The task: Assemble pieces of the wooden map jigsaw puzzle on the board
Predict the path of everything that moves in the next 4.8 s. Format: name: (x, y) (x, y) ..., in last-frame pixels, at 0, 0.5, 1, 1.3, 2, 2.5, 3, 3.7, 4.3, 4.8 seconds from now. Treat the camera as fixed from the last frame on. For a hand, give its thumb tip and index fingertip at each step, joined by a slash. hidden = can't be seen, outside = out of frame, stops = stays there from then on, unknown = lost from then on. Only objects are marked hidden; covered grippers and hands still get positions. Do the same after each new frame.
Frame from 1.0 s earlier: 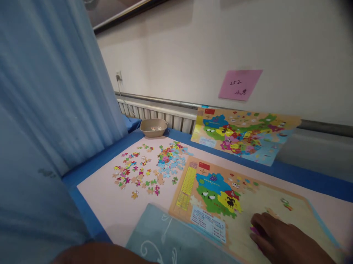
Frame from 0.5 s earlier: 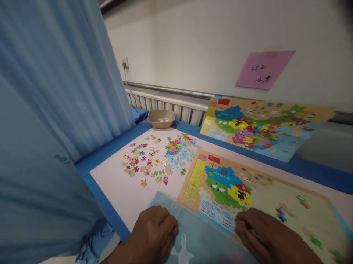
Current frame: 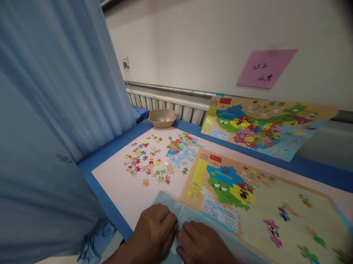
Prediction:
green and tan jigsaw piece: (163, 172) (163, 172) (163, 172) (163, 172) (185, 185) (213, 203) (228, 210) (242, 219) (245, 216) (250, 212)
left hand: (173, 221)/(172, 230) (157, 194)/(157, 200) (155, 172)/(157, 176) (158, 172)/(159, 175) unknown
right hand: (182, 237)/(185, 244) (178, 233)/(182, 241) (177, 233)/(183, 242) (174, 235)/(182, 241) (170, 243)/(176, 241) (218, 211)/(216, 197) (229, 220)/(229, 210) (242, 226)/(243, 218) (247, 222)/(247, 218) (251, 221)/(251, 214)

